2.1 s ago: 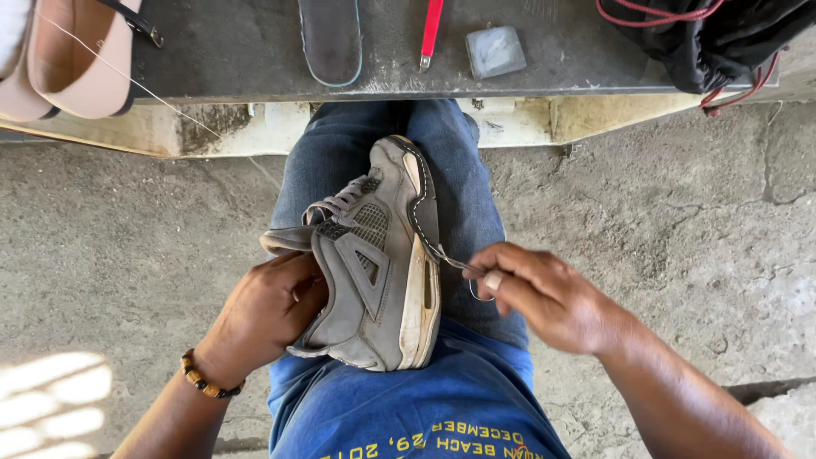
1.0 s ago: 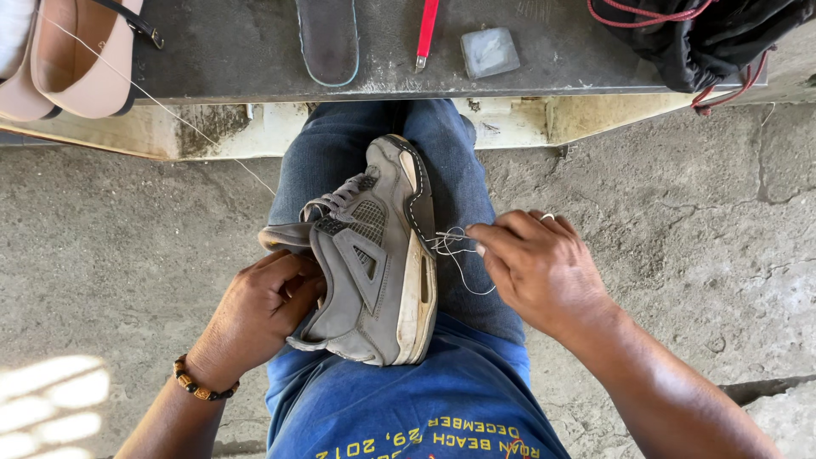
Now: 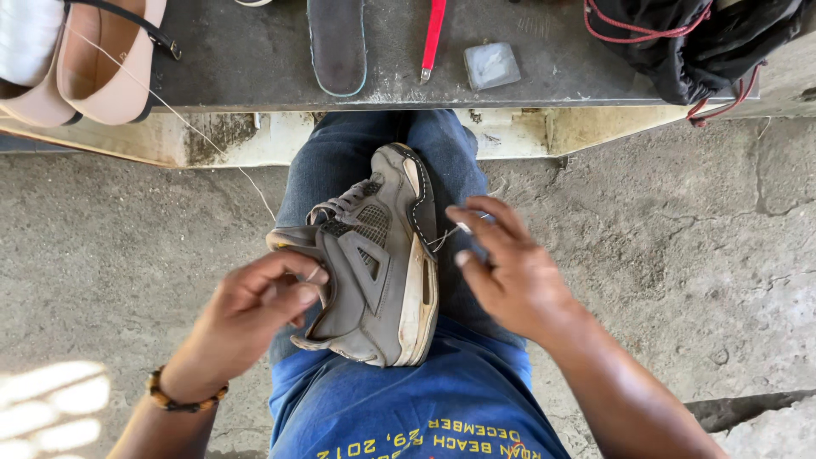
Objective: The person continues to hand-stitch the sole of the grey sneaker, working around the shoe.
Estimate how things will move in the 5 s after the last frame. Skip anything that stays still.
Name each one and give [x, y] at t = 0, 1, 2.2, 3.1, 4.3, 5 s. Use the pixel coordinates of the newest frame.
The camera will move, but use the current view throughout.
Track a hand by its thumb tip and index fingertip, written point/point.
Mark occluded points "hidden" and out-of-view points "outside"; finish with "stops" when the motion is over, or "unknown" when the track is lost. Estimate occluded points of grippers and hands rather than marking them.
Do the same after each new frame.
grey sneaker: [377, 264] [379, 256] [364, 259] [368, 245] [381, 245] [380, 258]
wooden-handled stitching awl: [478, 242] [468, 250] [455, 280] [460, 274] [458, 254] [455, 265]
white thread: [444, 237] [443, 255] [456, 236] [456, 236] [248, 261] [275, 260]
left hand: [308, 298]/[319, 294] [274, 267]/[256, 293] [327, 321]/[353, 299] [360, 324]/[367, 305] [292, 293]/[290, 270] [352, 281]/[361, 275]
right hand: [470, 259]/[459, 233] [427, 280]/[450, 274] [466, 299]/[441, 272] [471, 288]/[444, 273] [450, 266]/[451, 260] [444, 277]/[448, 282]

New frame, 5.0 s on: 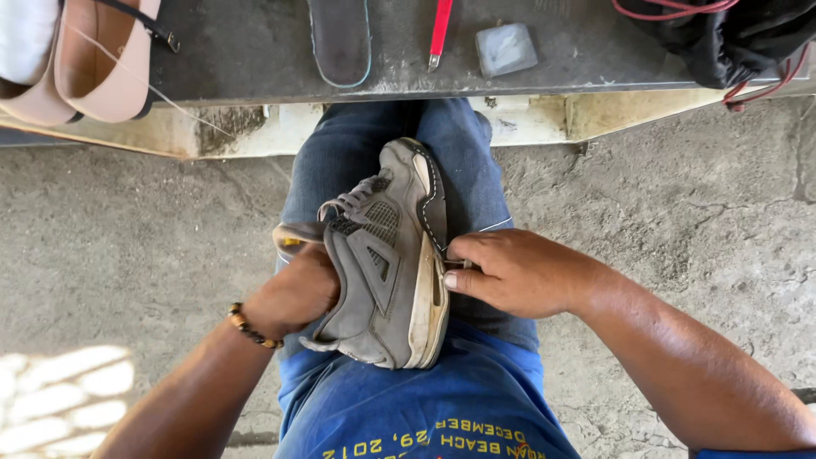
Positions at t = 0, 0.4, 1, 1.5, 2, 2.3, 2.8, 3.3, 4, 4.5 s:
grey sneaker: [386, 261] [392, 259] [386, 259] [378, 256] [378, 256] [378, 256] [376, 258] [371, 260] [391, 254] [406, 239]
wooden-handled stitching awl: [467, 265] [499, 257] [537, 261] [476, 249] [511, 267] [803, 275] [540, 261] [456, 265] [530, 265] [503, 284]
white thread: [283, 258] [473, 244] [479, 258] [445, 254] [464, 252] [527, 215] [459, 261] [438, 267] [468, 261] [482, 222]
left hand: [361, 279]/[370, 272] [375, 289]/[374, 280] [319, 272]/[313, 285] [245, 265]/[208, 304] [246, 266]/[217, 301] [202, 306]/[193, 334] [312, 295]/[308, 311] [262, 278]/[216, 315] [388, 306]/[399, 287] [377, 304]/[406, 263]
right hand: [455, 279]/[459, 282] [470, 294]/[517, 283] [551, 256]/[540, 297] [485, 257]/[471, 251] [525, 276]/[510, 276] outside [513, 266]/[506, 278] [419, 302]/[463, 290] [493, 277]/[490, 251] [458, 308]/[464, 245]

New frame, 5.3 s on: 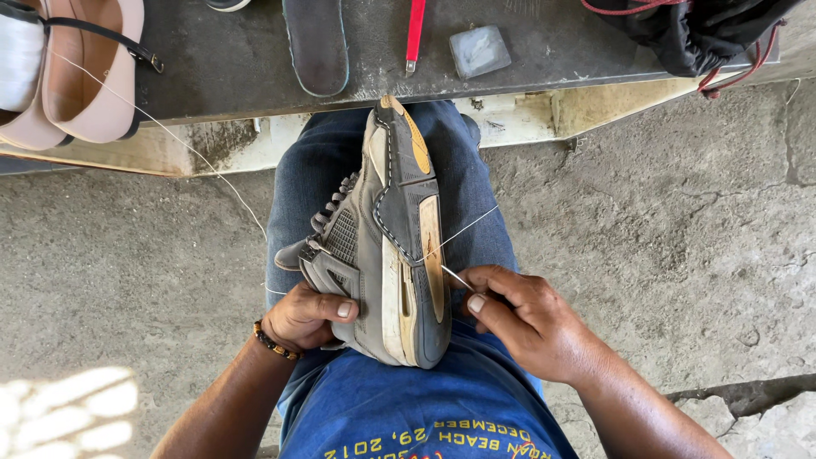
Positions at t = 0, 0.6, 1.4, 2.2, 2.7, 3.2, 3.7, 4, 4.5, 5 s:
grey sneaker: [386, 245] [390, 232] [391, 223] stops
wooden-handled stitching awl: [478, 292] [490, 81] outside stops
red utility knife: [416, 32] [416, 32] [416, 32] [518, 269] [513, 257] [520, 274] [528, 276] [523, 266] [518, 271] [527, 310]
left hand: [352, 320]/[380, 284] [376, 302]/[403, 261] [378, 294]/[409, 253] [373, 294]/[402, 256] [369, 297]/[396, 264] [379, 296]/[402, 260] [376, 296]/[400, 258] [377, 294]/[402, 255] [378, 296]/[402, 258] [378, 298]/[400, 261]
right hand: [475, 306]/[463, 303] [482, 101]/[481, 81] [390, 26]/[420, 8] [480, 268]/[464, 258] [469, 254]/[457, 242] [474, 270]/[462, 263] [484, 275]/[472, 262] [480, 260]/[467, 248] [471, 264]/[458, 255] [476, 300]/[470, 286]

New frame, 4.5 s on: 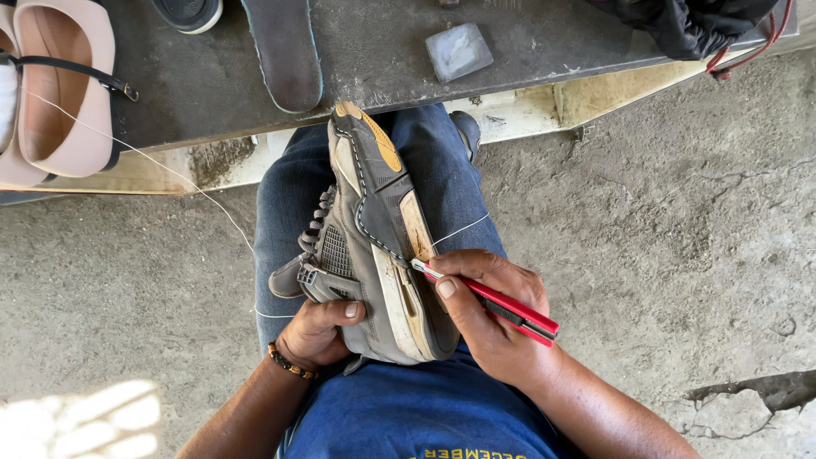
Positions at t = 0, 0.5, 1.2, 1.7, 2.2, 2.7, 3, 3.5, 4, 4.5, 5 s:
grey sneaker: [376, 244] [374, 242] [375, 241] [378, 242] [379, 243] [377, 241] [375, 242] [375, 241] [341, 289] [343, 273] [350, 274]
wooden-handled stitching awl: [449, 3] [449, 3] [449, 3] [449, 3] [449, 3] [449, 3] [449, 3] [449, 3] [449, 3] outside [441, 175]
red utility knife: [490, 300] [496, 346] [491, 285] [495, 291] [500, 307] [491, 285] [488, 284] [500, 313] [397, 116] [354, 41] [354, 41]
left hand: [361, 319]/[387, 276] [363, 319]/[387, 278] [361, 314]/[385, 269] [364, 318]/[386, 273] [363, 319]/[389, 277] [361, 316]/[385, 272] [362, 316]/[387, 272] [363, 319]/[388, 280] [321, 318]/[348, 286] [333, 329]/[357, 288] [337, 338]/[364, 298]
right hand: [447, 288]/[436, 277] [452, 327]/[447, 312] [457, 272]/[447, 259] [449, 282]/[438, 269] [460, 300]/[447, 288] [456, 274]/[446, 259] [449, 275]/[436, 262] [463, 305]/[452, 293] [418, 112]/[399, 88] outside [453, 190]/[430, 176]

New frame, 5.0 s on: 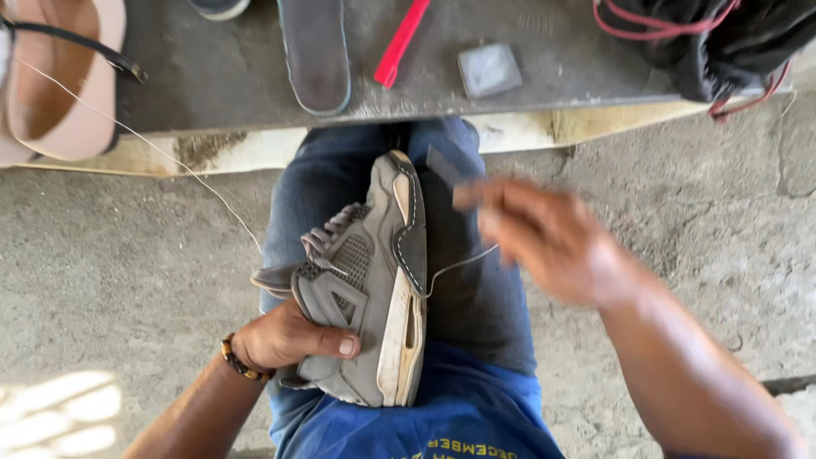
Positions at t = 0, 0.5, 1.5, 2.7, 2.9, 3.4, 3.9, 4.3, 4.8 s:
grey sneaker: [367, 287] [366, 289] [368, 290] [372, 300] [380, 293] [383, 297] [381, 294] [383, 299] [362, 302]
wooden-handled stitching awl: [474, 198] [491, 337] [469, 322] [463, 317] [476, 308] [470, 316] [479, 328] [497, 311] [546, 346]
white thread: [459, 264] [459, 264] [459, 264] [459, 264] [459, 264] [302, 356] [273, 309] [444, 287] [466, 310]
left hand: [354, 353]/[378, 311] [338, 364]/[357, 325] [362, 373]/[377, 340] [372, 347]/[385, 320] [267, 345]/[269, 344] [252, 394]/[269, 392] [355, 341]/[371, 325] [348, 332]/[361, 321] [316, 329]/[328, 319]
right hand: [491, 217]/[464, 198] [480, 356]/[458, 325] [480, 339]/[444, 323] [451, 329]/[448, 323] [460, 320]/[451, 305] [458, 318]/[462, 317] [452, 340]/[455, 331] [452, 349]/[487, 322] [540, 328]/[525, 367]

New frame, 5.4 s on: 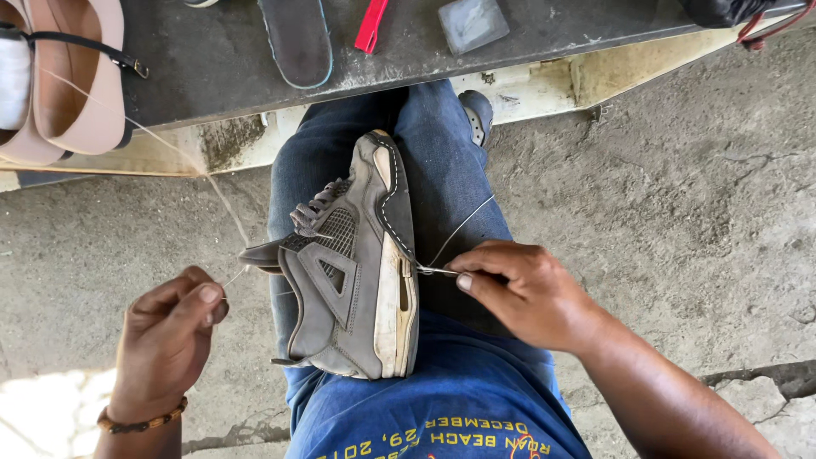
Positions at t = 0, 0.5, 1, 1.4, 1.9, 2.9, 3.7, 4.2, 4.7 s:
wooden-handled stitching awl: [467, 275] [492, 281] [502, 252] [481, 270] [435, 273] [549, 238] [509, 347] [452, 326] [456, 317]
white thread: [433, 269] [447, 271] [473, 228] [431, 263] [421, 273] [471, 208] [476, 261] [455, 260] [455, 260]
left hand: [215, 302]/[208, 330] [266, 327]/[276, 321] [316, 334]/[316, 333] [315, 329]/[299, 342] [251, 318]/[216, 351] [239, 295]/[231, 290] [332, 356]/[364, 305] [332, 366]/[358, 327] [333, 362]/[355, 326]
right hand: [461, 285]/[448, 277] [486, 296]/[473, 299] [491, 273]/[472, 247] [449, 296]/[443, 270] [401, 315]/[441, 308] [525, 261]/[523, 217] [520, 369]/[505, 360] [458, 350]/[432, 315] [458, 335]/[433, 306]

